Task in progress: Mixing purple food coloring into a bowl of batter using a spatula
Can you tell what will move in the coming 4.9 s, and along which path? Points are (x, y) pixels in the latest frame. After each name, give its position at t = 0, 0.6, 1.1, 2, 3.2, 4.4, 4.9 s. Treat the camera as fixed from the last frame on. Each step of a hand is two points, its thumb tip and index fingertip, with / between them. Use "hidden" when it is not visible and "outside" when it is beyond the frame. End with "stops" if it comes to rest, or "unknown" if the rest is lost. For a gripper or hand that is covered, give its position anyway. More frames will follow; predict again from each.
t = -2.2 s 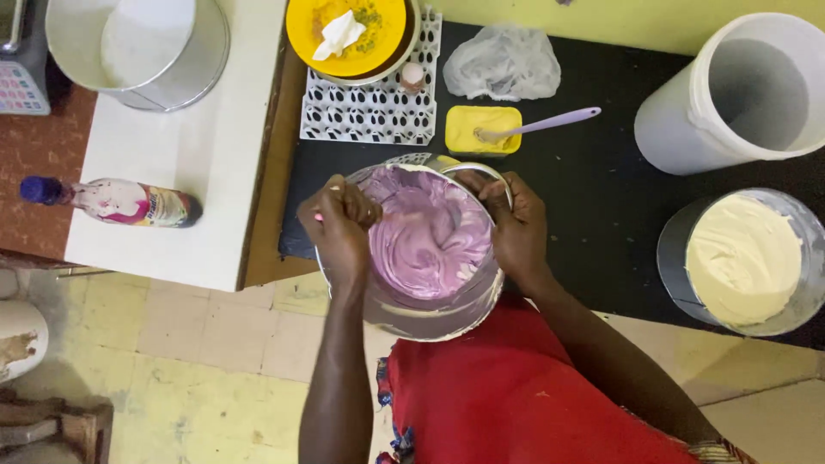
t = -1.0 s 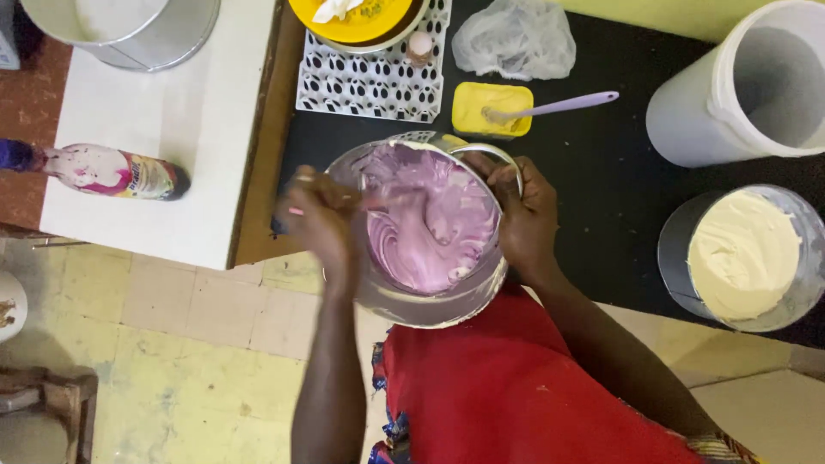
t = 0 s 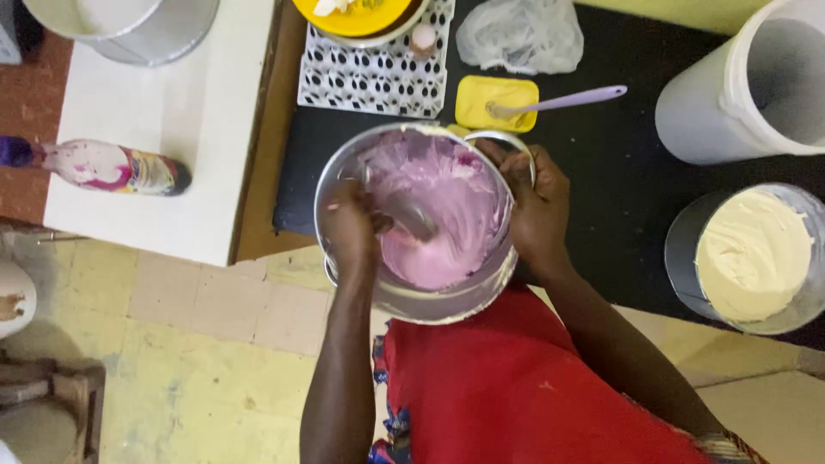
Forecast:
pink spatula: (387, 226) (359, 195) (408, 211) (382, 200) (390, 229) (378, 237) (487, 263)
left hand: (349, 178)/(362, 195) (293, 180)/(328, 200) (396, 177)/(402, 205) (361, 170)/(377, 203) (378, 241)/(370, 235) (381, 277)/(368, 290) (485, 297)/(489, 315)
right hand: (512, 142)/(492, 166) (513, 141)/(492, 167) (521, 141)/(507, 167) (532, 145)/(515, 166) (528, 140)/(512, 163) (517, 135)/(496, 161) (518, 136)/(499, 164)

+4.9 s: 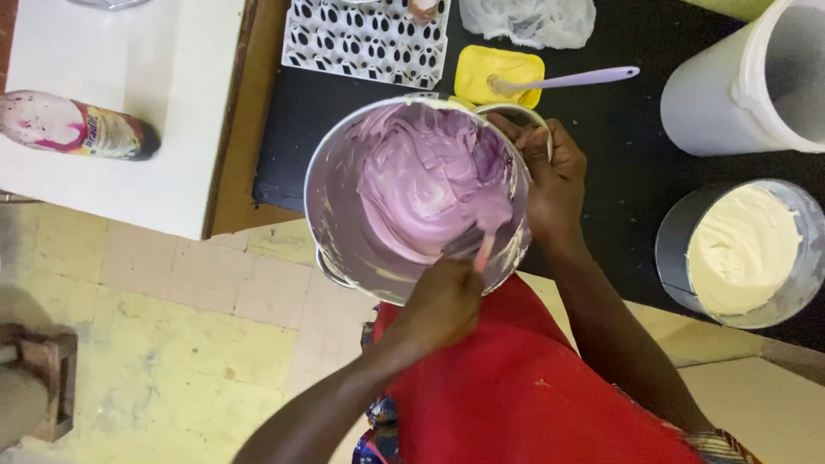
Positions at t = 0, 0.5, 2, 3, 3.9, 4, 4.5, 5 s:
metal mixing bowl of purple batter: (418, 202) (429, 187) (404, 216) (408, 201) (415, 214) (414, 220) (417, 206) (418, 236)
pink spatula: (485, 249) (412, 212) (374, 247) (392, 198) (362, 197) (359, 170) (416, 173) (424, 205)
left hand: (481, 285)/(484, 303) (411, 229)/(418, 216) (372, 283)/(375, 280) (359, 183)/(374, 201) (289, 167)/(324, 202) (293, 165)/(329, 206) (380, 161)/(402, 181) (400, 172)/(417, 202)
right hand: (533, 112)/(507, 142) (549, 107)/(527, 141) (472, 102)/(463, 131) (495, 100)/(476, 132) (514, 120)/(492, 146) (511, 122)/(489, 147) (533, 114)/(510, 140) (491, 137)/(483, 159)

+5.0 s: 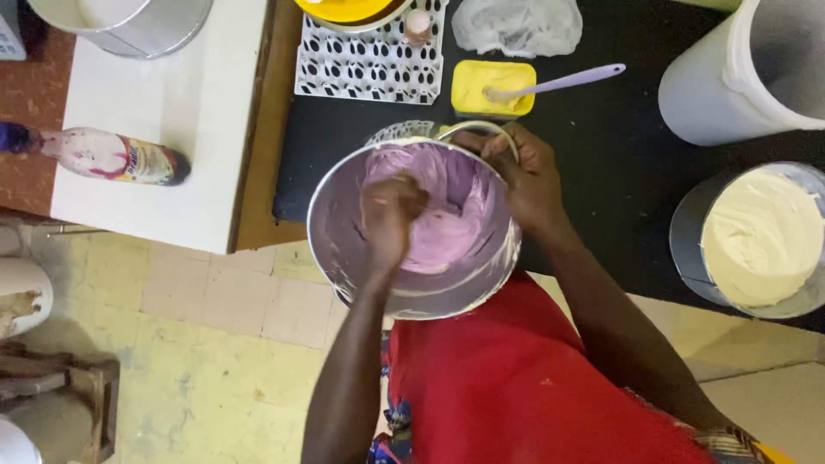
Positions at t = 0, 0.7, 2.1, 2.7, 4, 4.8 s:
metal mixing bowl of purple batter: (414, 227) (410, 196) (402, 213) (407, 199) (400, 197) (395, 211)
pink spatula: (423, 202) (356, 210) (373, 220) (401, 209) (363, 216) (353, 246)
left hand: (398, 174)/(416, 200) (301, 208)/(328, 243) (288, 225)/(325, 242) (359, 178)/(368, 194) (291, 190)/(327, 218) (267, 205)/(296, 246)
right hand: (471, 129)/(470, 152) (508, 113)/(489, 142) (482, 123)/(466, 153) (482, 118)/(474, 149) (493, 114)/(476, 144) (471, 122)/(458, 151)

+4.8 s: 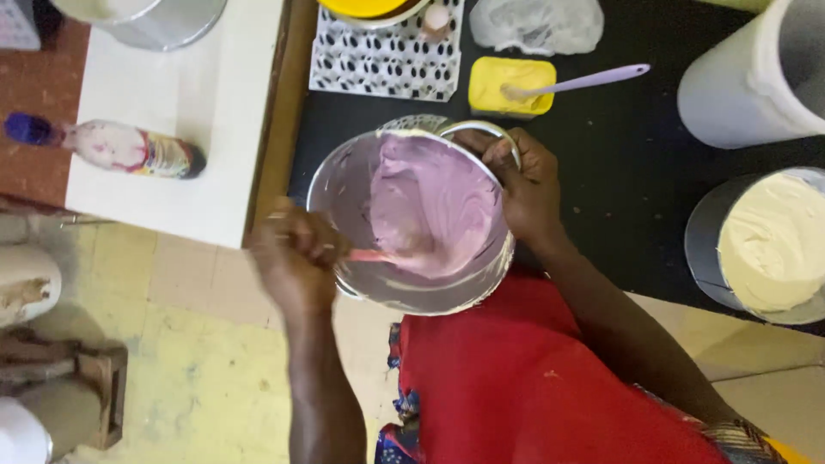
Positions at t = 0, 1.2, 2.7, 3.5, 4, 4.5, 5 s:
metal mixing bowl of purple batter: (411, 222) (422, 207) (412, 203) (415, 195) (409, 216) (410, 216) (405, 222)
pink spatula: (366, 255) (396, 234) (403, 234) (344, 216) (397, 213) (351, 208) (401, 279)
left hand: (281, 215)/(309, 256) (336, 229)/(342, 218) (382, 211)/(393, 238) (265, 207)/(301, 247) (404, 202)/(404, 240) (337, 198)/(347, 203) (403, 288)/(396, 296)
right hand: (489, 134)/(474, 161) (523, 122)/(501, 146) (502, 116)/(485, 146) (503, 111)/(486, 142) (483, 125)/(472, 152) (483, 121)/(472, 151) (480, 133)/(474, 158)

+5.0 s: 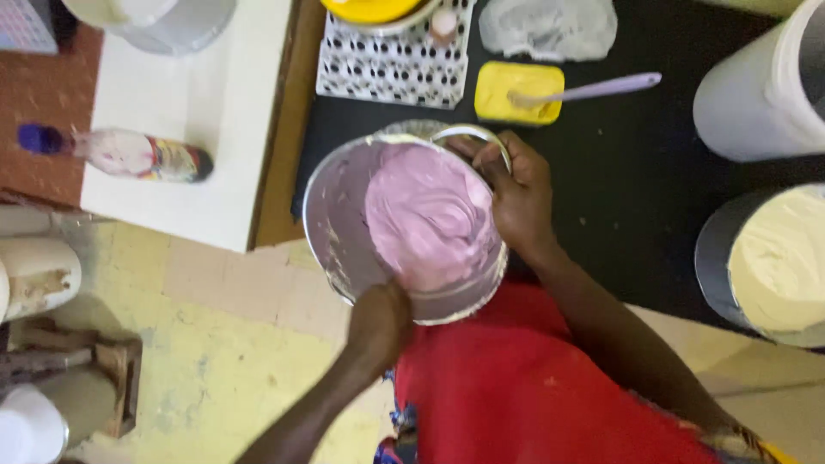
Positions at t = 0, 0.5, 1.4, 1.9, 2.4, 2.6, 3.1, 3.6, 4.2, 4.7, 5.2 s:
metal mixing bowl of purple batter: (406, 228) (398, 234) (421, 210) (433, 202) (421, 221) (409, 221) (415, 201) (406, 217) (419, 213) (427, 207) (425, 205)
pink spatula: (404, 281) (431, 241) (415, 241) (399, 230) (397, 284) (437, 306) (446, 274) (404, 231) (402, 227) (426, 175) (421, 200)
left hand: (404, 291)/(398, 297) (426, 244)/(425, 269) (427, 255)/(420, 264) (390, 244)/(385, 255) (388, 330)/(379, 335) (412, 326)/(400, 362) (408, 308)/(425, 332) (392, 239)/(387, 261) (391, 208)/(394, 225) (404, 167)/(415, 180) (361, 192)/(390, 206)
right hand: (486, 142)/(479, 167) (460, 139)/(449, 167) (506, 112)/(489, 141) (520, 113)/(504, 142) (509, 144)/(505, 166) (501, 145)/(492, 162) (524, 131)/(509, 152) (496, 127)/(483, 155) (507, 126)/(489, 153) (516, 119)/(504, 147) (519, 107)/(505, 134)

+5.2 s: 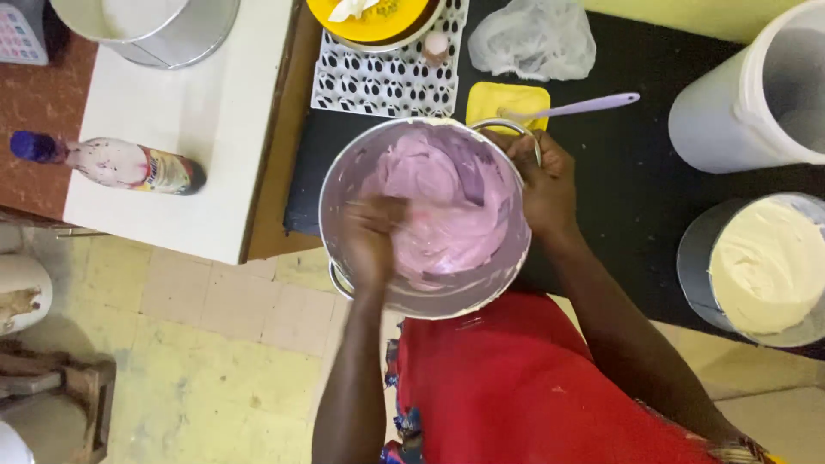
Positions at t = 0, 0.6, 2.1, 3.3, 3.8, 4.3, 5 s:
metal mixing bowl of purple batter: (424, 218) (424, 225) (412, 238) (427, 246) (419, 237) (413, 234) (421, 222)
pink spatula: (416, 214) (457, 199) (373, 276) (405, 236) (365, 248) (361, 200) (386, 245)
left hand: (357, 207)/(386, 220) (424, 200)/(430, 224) (283, 288)/(331, 313) (366, 221)/(396, 249) (286, 238)/(317, 269) (321, 228)/(364, 249) (320, 238)/(353, 249)
right hand: (513, 124)/(499, 150) (505, 124)/(490, 153) (488, 152)/(476, 178) (487, 155)/(483, 174) (484, 145)/(476, 168) (474, 141)/(468, 162) (472, 126)/(463, 154)

